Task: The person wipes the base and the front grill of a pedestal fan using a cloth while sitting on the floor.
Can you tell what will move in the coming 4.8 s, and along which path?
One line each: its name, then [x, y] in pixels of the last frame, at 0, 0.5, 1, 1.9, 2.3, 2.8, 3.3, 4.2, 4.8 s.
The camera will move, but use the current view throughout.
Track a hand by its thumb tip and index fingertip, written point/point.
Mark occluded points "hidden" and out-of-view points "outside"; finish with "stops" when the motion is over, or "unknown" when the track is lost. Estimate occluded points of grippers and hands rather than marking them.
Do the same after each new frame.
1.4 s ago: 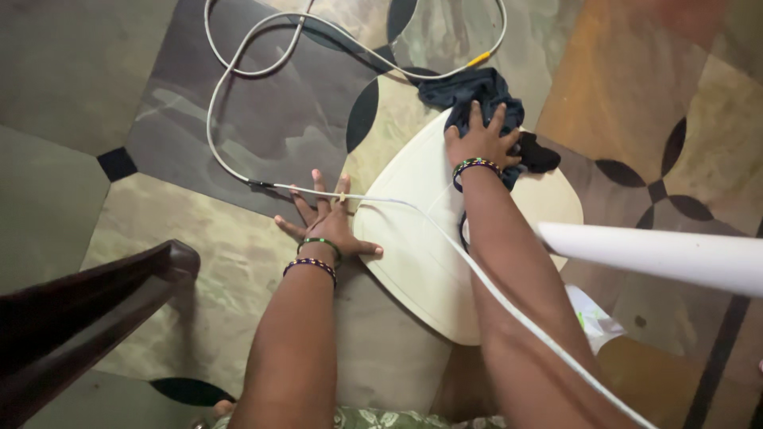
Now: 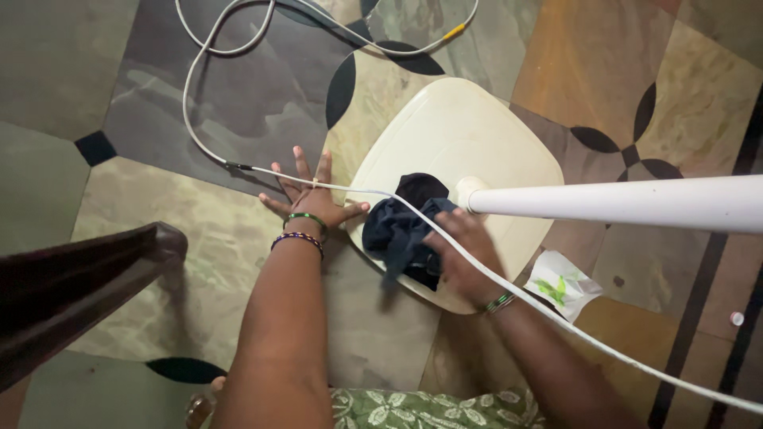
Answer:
dark navy cloth: [405, 232] [467, 131] [400, 176] [415, 270] [522, 248] [516, 257] [514, 194] [424, 195] [462, 135]
white pedestal fan: [483, 199] [483, 199] [483, 199] [483, 199] [483, 199] [529, 217] [557, 218] [479, 219] [479, 219]
left hand: [371, 216]/[326, 153] [367, 223]/[325, 157] [368, 222]/[326, 156] [351, 207]/[304, 163] [476, 253]/[498, 180] [506, 250]/[535, 179] [535, 250]/[555, 213] [352, 231]/[334, 177] [350, 267]/[341, 186]
right hand: [444, 245]/[428, 230] [421, 151]/[449, 115] [376, 214]/[390, 171] [435, 298]/[420, 275] [505, 255]/[529, 229] [504, 252]/[530, 230] [496, 231]/[518, 212] [386, 224]/[414, 185] [422, 144]/[454, 117]

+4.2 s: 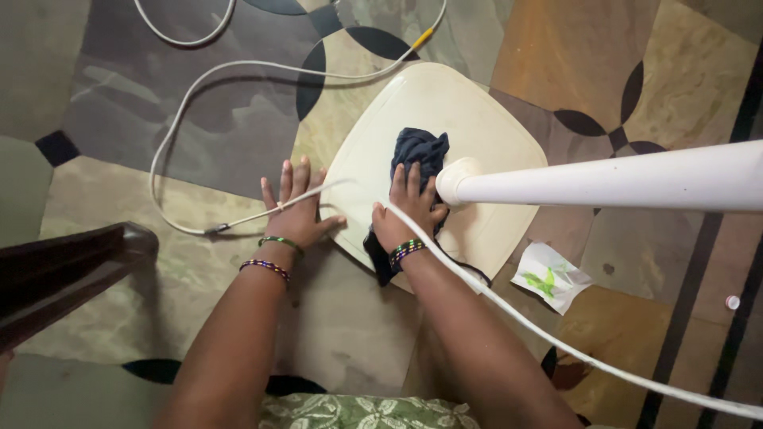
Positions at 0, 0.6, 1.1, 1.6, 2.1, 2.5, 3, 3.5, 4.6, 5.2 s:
dark navy cloth: [415, 179] [450, 114] [435, 101] [373, 225] [368, 211] [402, 254] [504, 201] [467, 232] [400, 236] [629, 345]
white pedestal fan: [471, 188] [471, 188] [471, 188] [471, 188] [471, 188] [471, 188] [471, 188] [471, 188] [471, 188] outside
left hand: [345, 220]/[323, 167] [346, 256]/[332, 175] [351, 253]/[335, 171] [340, 239]/[321, 166] [332, 204]/[326, 158] [346, 242]/[321, 166] [346, 232]/[321, 165] [348, 234]/[322, 170] [346, 235]/[339, 197] [484, 312]/[464, 268]
right hand: [379, 210]/[405, 169] [409, 126]/[441, 96] [409, 112]/[424, 77] [374, 267]/[358, 244] [347, 252]/[337, 218] [412, 293]/[397, 269] [496, 207]/[510, 178] [444, 245]/[451, 218] [390, 269]/[373, 250] [651, 333]/[655, 314]

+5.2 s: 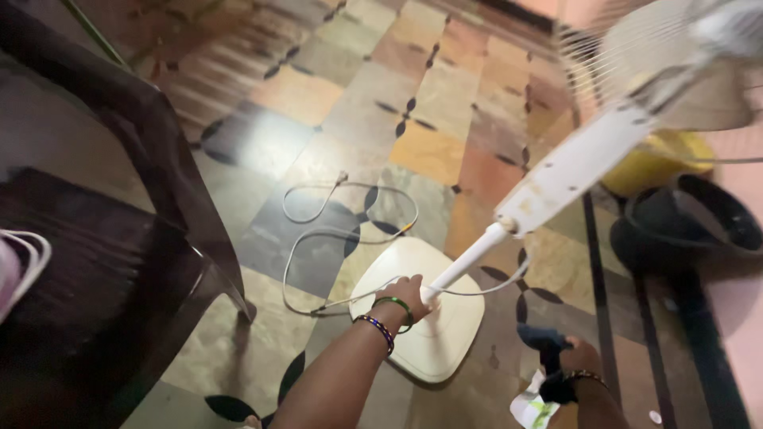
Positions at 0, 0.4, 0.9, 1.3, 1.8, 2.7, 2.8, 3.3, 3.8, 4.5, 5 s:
dark navy cloth: [548, 357] [563, 338] [568, 355] [615, 370] [762, 397] outside outside [722, 344] [675, 313] [668, 336] [664, 327]
white pedestal fan: [542, 191] [529, 174] [514, 178] [571, 144] [687, 28] outside outside outside outside [528, 23] [542, 16]
left hand: [432, 310]/[417, 283] [454, 317]/[444, 290] [452, 314]/[439, 279] [516, 287]/[507, 247] [635, 190]/[607, 108] [600, 175]/[578, 81] [594, 170]/[571, 75] [518, 188]/[526, 68] [420, 160]/[428, 81] [436, 149]/[420, 55] [421, 103]/[386, 80]
right hand: [559, 343]/[562, 331] [603, 315]/[602, 305] [646, 293]/[648, 288] [749, 367]/outside outside outside outside outside [750, 337]/outside outside outside

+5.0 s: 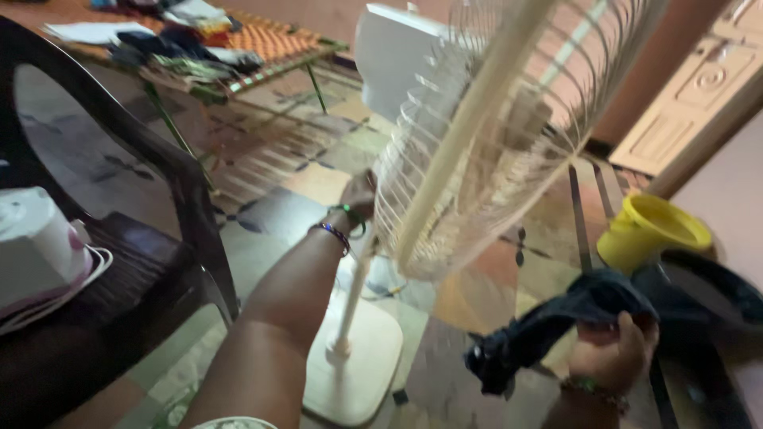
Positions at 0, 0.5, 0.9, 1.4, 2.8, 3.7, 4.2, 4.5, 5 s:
dark navy cloth: [554, 317] [568, 324] [595, 343] outside [492, 253] [671, 273] [503, 104] [464, 122] [444, 142]
white pedestal fan: [453, 155] [519, 177] [514, 160] [493, 153] [460, 125] [468, 109] [496, 111] [495, 114] [483, 106]
left hand: [391, 192]/[376, 184] [445, 191]/[446, 172] [395, 196]/[393, 187] outside outside [432, 270]/[481, 210] outside outside outside
right hand: [622, 317]/[644, 307] [620, 324]/[641, 311] [649, 353]/[685, 328] outside [473, 183]/[520, 62] unknown

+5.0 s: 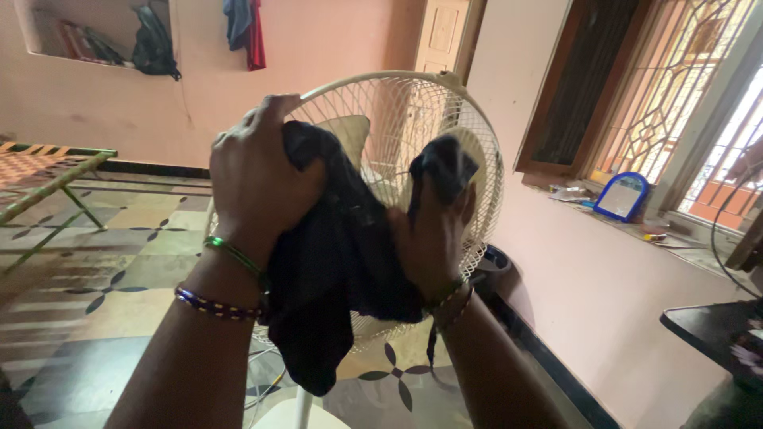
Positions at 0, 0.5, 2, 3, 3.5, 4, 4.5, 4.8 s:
dark navy cloth: [346, 244] [354, 233] [309, 250] [301, 318] [278, 305] [263, 273] [296, 320] [250, 286]
left hand: [316, 156]/[294, 102] [316, 153]/[294, 99] [257, 280]/[186, 213] [248, 285]/[201, 226] [257, 286]/[203, 227] [253, 285]/[199, 226] [253, 280]/[199, 227] [242, 290]/[197, 231]
right hand: [396, 205]/[435, 159] [398, 172]/[437, 121] [303, 190]/[309, 130] [325, 293]/[350, 249] [284, 251]/[279, 205] [229, 224]/[202, 143] [322, 297]/[317, 256] [195, 254]/[183, 205]

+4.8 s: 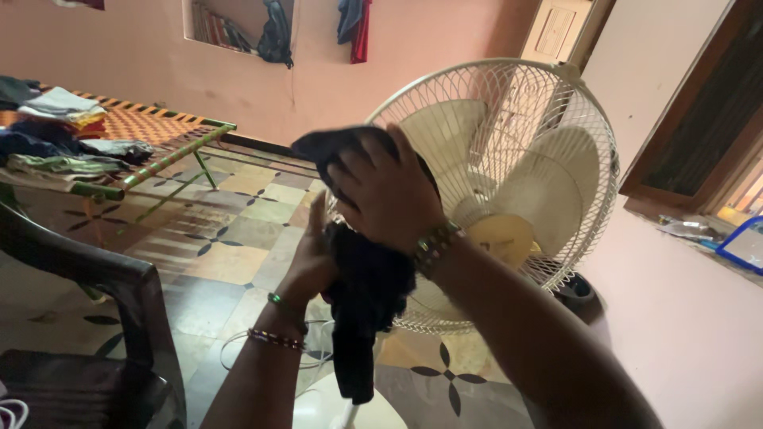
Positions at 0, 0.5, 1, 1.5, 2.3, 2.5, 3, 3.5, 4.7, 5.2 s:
dark navy cloth: [370, 244] [385, 283] [399, 295] [476, 248] [516, 217] [513, 232] [516, 227] [512, 232] [493, 239] [518, 222]
white pedestal fan: [467, 205] [479, 202] [472, 198] [486, 205] [474, 204] [479, 201] [477, 202] [482, 199] [483, 198] [478, 193]
left hand: [357, 249]/[328, 192] [363, 252]/[327, 189] [349, 252]/[326, 194] [440, 203]/[438, 119] [525, 147]/[521, 64] [526, 143]/[526, 64] [524, 150]/[532, 67] [526, 149]/[532, 68] [536, 159]/[528, 62] [532, 162]/[532, 61]
right hand: [339, 207]/[337, 163] [396, 262]/[401, 234] [441, 297]/[434, 274] [535, 151]/[570, 118] [584, 137]/[593, 124] [548, 215]/[588, 170] [594, 157]/[607, 142] [589, 183]/[601, 162] [544, 239]/[567, 232] [612, 156]/[598, 148]

